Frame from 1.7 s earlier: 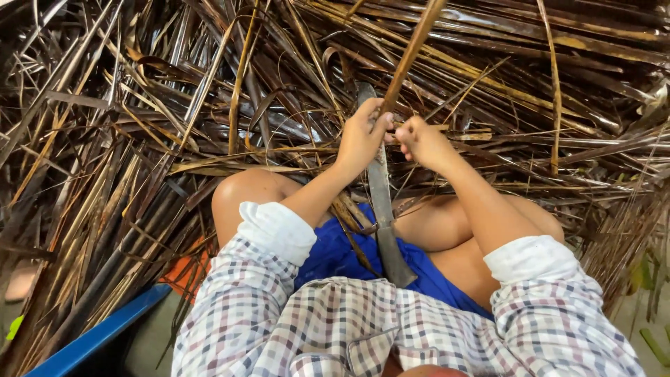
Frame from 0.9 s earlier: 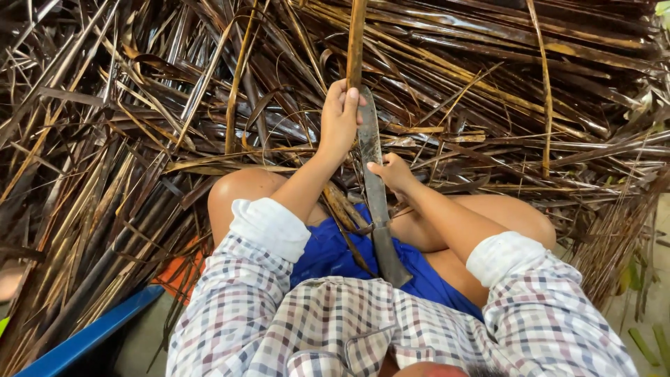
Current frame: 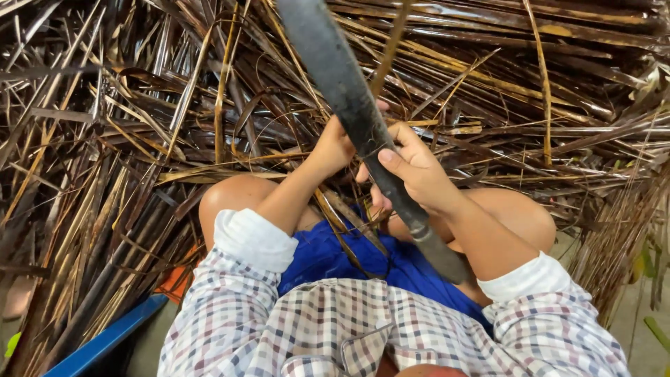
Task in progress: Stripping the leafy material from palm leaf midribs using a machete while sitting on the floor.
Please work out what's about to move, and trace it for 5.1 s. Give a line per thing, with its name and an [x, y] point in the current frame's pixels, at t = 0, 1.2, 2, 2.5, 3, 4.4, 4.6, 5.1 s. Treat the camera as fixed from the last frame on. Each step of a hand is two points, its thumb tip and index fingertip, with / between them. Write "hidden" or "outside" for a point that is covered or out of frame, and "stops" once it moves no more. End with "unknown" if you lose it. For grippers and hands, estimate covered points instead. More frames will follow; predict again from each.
dark-bladed machete: [368, 136] [363, 146] [376, 138] [374, 135] [379, 149] [521, 93] [523, 95] [531, 102]
dried palm leaflet with midrib: [392, 47] [493, 61] [504, 72] [468, 63] [405, 66] [465, 85] [473, 77] [415, 84]
left hand: [347, 104]/[352, 96] [357, 129]/[358, 125] [362, 130]/[368, 122] [362, 124]/[372, 124] [370, 123]/[369, 125] [321, 136]/[318, 148] [291, 135]/[296, 135] [193, 158]/[199, 158]
right hand: [381, 153]/[377, 143] [379, 160]/[379, 111] [388, 146]/[380, 111] [385, 146]/[377, 112] [380, 153]/[378, 113] [520, 81]/[536, 43] [524, 73]/[536, 41] [540, 68]/[550, 45]

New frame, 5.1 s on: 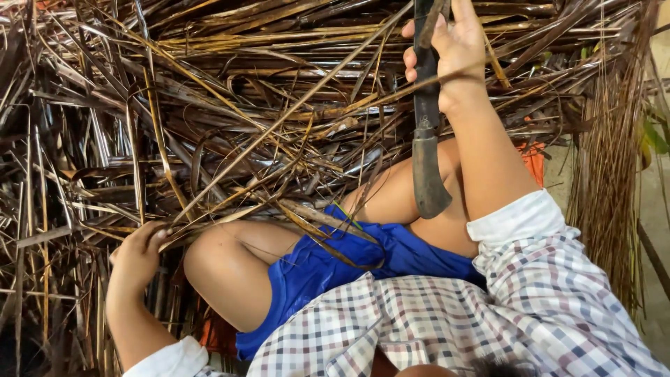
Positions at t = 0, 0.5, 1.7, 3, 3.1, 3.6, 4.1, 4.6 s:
dark-bladed machete: [426, 58] [435, 52] [304, 159] [303, 139] [298, 138] [298, 141] [354, 106] [297, 155]
dried palm leaflet with midrib: [340, 68] [310, 135] [373, 76] [327, 33] [338, 40] [325, 69] [343, 73] [324, 75]
left hand: [161, 231]/[169, 227] [129, 227]/[132, 222] [274, 155]/[287, 165] [310, 122]/[309, 114] [305, 122]/[305, 116] [288, 135]/[292, 126] [291, 141]/[305, 138] [295, 144]/[304, 150]
right hand: [428, 15]/outside [445, 9]/outside [325, 176]/[309, 120] [310, 144]/[299, 101] [307, 147]/[298, 101] [315, 158]/[300, 109] [351, 115]/[358, 53] [316, 172]/[310, 122]

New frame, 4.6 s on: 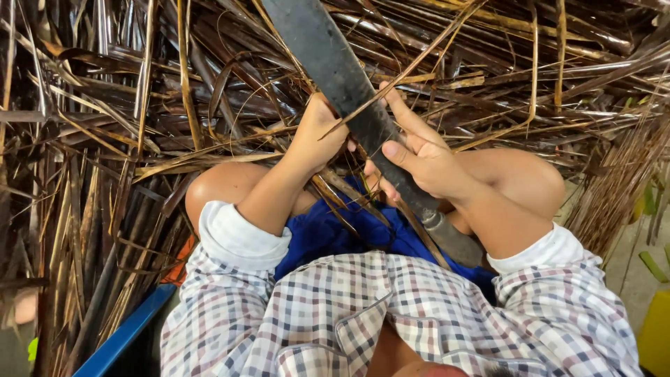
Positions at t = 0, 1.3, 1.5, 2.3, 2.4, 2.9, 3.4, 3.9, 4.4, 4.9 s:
dark-bladed machete: [368, 120] [489, 69] [519, 66] [386, 109] [396, 106] [506, 74] [400, 104] [372, 116] [476, 81] [486, 79]
dried palm leaflet with midrib: [440, 40] [523, 20] [542, 14] [490, 19] [496, 19] [525, 13] [524, 24] [490, 36] [499, 31] [515, 21]
left hand: [373, 108]/[379, 117] [346, 103]/[369, 87] [336, 102]/[358, 87] [353, 105]/[368, 104] [360, 105]/[370, 102] [341, 93]/[351, 88] [339, 96]/[356, 94] [338, 110]/[355, 112] [336, 96]/[348, 89] [355, 95]/[356, 83]
right hand: [389, 147]/[391, 87] [492, 88]/[518, 9] [522, 76]/[555, 3] [403, 137]/[412, 72] [410, 131]/[420, 66] [510, 83]/[533, 13] [418, 138]/[421, 68] [395, 153]/[392, 85] [478, 104]/[503, 24] [488, 104]/[516, 26]

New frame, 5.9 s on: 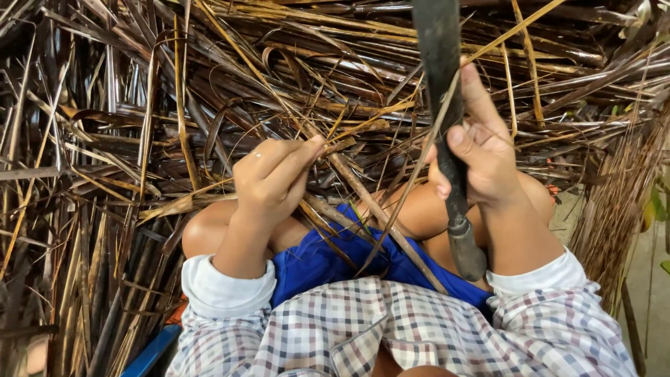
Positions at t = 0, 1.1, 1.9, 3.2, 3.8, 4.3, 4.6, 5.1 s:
dark-bladed machete: [446, 110] [516, 103] [519, 100] [331, 147] [395, 119] [444, 106] [453, 104] [461, 102]
dried palm leaflet with midrib: [461, 65] [531, 92] [576, 90] [405, 254] [456, 264] [484, 249] [488, 243] [488, 239]
left hand: [306, 147]/[317, 140] [244, 138]/[245, 136] [181, 112]/[189, 116] [302, 140]/[314, 144] [307, 145]/[311, 145] [283, 149]/[290, 153] [262, 140]/[265, 141] [230, 126]/[236, 133]
right hand: [451, 137]/[468, 65] [532, 86]/[558, 26] [544, 81]/[570, 22] [356, 181]/[348, 121] [400, 155]/[410, 83] [445, 147]/[477, 75] [452, 146]/[491, 76] [457, 146]/[500, 75]

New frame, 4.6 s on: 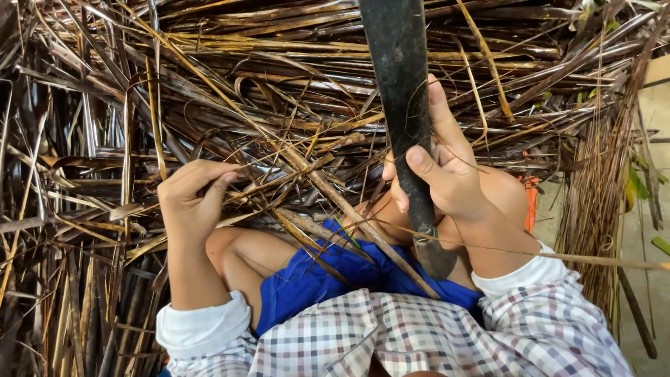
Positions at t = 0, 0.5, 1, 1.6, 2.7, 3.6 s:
dark-bladed machete: [407, 115] [415, 112] [427, 112] [447, 106] [355, 124] [391, 117]
dried palm leaflet with midrib: [461, 244] [461, 239] [464, 233] [465, 223] [445, 259] [451, 253]
left hand: [235, 169]/[238, 169] [204, 159]/[210, 164] [192, 164]/[199, 168] [168, 158]/[174, 161] [227, 159]/[220, 156] [199, 154]/[213, 161]
right hand: [412, 154]/[438, 86] [417, 154]/[446, 84] [426, 151]/[462, 82] [441, 144]/[489, 76] [377, 184]/[376, 111] [403, 171]/[417, 97]

